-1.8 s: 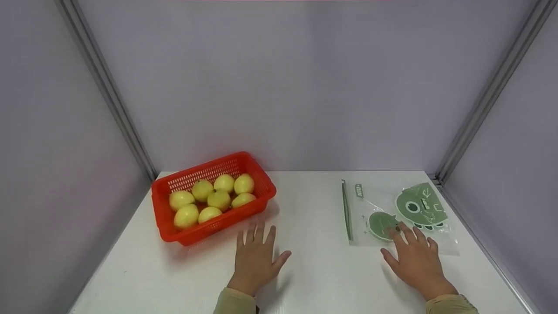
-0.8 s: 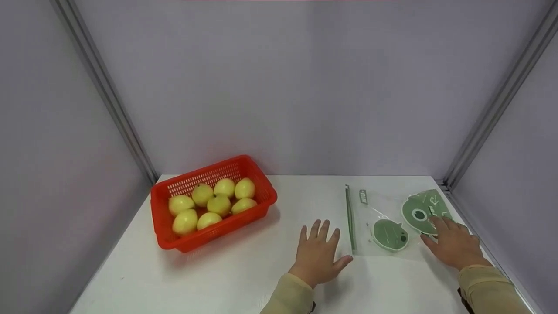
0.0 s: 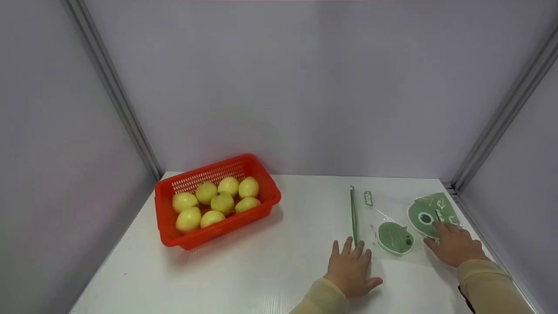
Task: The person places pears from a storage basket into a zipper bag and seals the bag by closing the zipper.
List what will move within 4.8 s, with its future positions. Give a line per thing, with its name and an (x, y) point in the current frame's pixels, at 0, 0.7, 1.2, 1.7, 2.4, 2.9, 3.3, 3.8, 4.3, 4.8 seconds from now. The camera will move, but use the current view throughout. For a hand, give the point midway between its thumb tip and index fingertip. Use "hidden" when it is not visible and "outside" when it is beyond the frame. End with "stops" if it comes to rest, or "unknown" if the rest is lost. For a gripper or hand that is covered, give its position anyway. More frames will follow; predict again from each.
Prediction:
clear zipper bag with green cartoon print: (408, 226) (408, 226) (407, 228) (401, 232) (392, 241) (385, 248) (379, 254) stops
left hand: (376, 266) (372, 270) (368, 271) (360, 278) (348, 290) (338, 303) (331, 313) stops
right hand: (427, 231) (422, 238) (421, 242) (417, 248) (409, 257) (402, 267) (398, 273) (398, 274) (394, 269) (328, 261)

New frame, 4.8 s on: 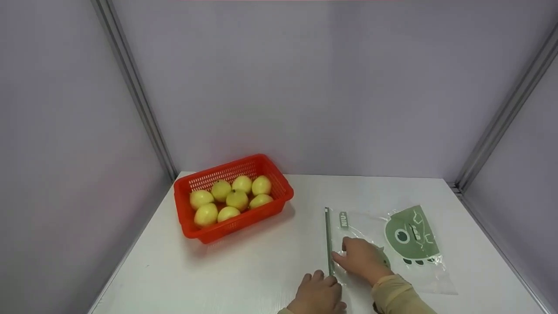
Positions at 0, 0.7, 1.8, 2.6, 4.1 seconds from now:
left hand: (341, 302) (340, 301) (332, 269) (334, 268) (327, 265)
right hand: (338, 254) (328, 260) (339, 253) (339, 255) (352, 242)

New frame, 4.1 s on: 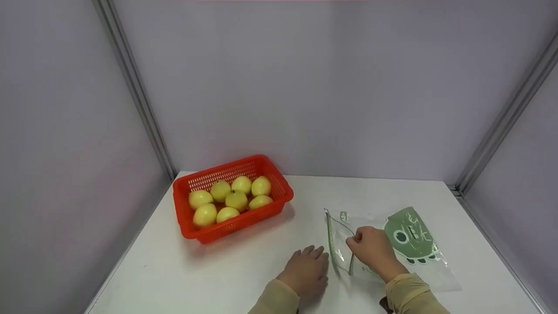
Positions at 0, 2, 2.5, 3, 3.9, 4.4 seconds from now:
yellow pear: (205, 215) (209, 216) (211, 215) (210, 215) (204, 206) (247, 210)
left hand: (327, 266) (216, 210) (211, 206) (210, 204) (211, 204) (245, 209)

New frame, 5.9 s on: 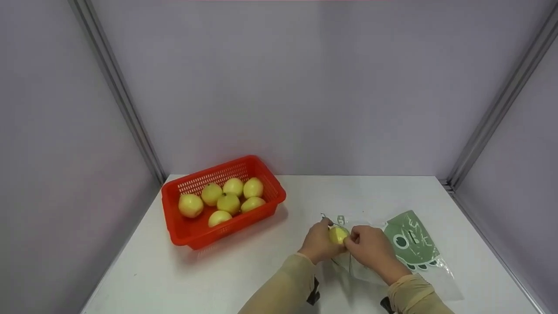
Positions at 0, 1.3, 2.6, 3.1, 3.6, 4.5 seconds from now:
yellow pear: (337, 237) (356, 254) stops
yellow pear: (220, 220) (220, 220) hidden hidden hidden (282, 227)
left hand: (341, 236) (205, 215) unknown

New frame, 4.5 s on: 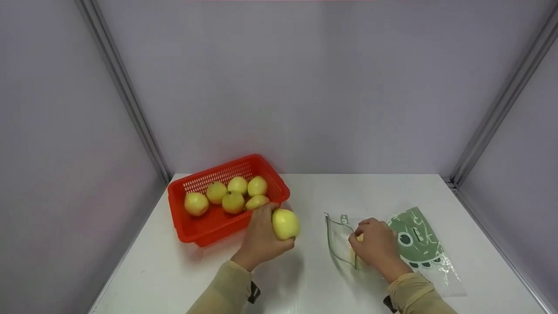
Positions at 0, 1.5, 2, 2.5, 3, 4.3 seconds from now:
yellow pear: (285, 224) (339, 239) (343, 238) (347, 244) stops
left hand: (286, 223) (335, 232) (343, 229) (341, 232) (311, 221) (219, 185)

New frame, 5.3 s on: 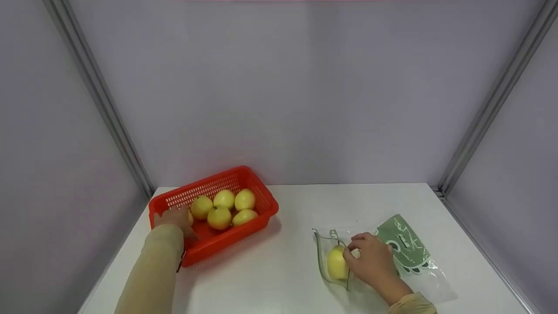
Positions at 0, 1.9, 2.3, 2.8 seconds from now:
yellow pear: (182, 219) (186, 234) (188, 225) (217, 218)
left hand: (193, 225) (193, 234) (193, 225) (221, 219)

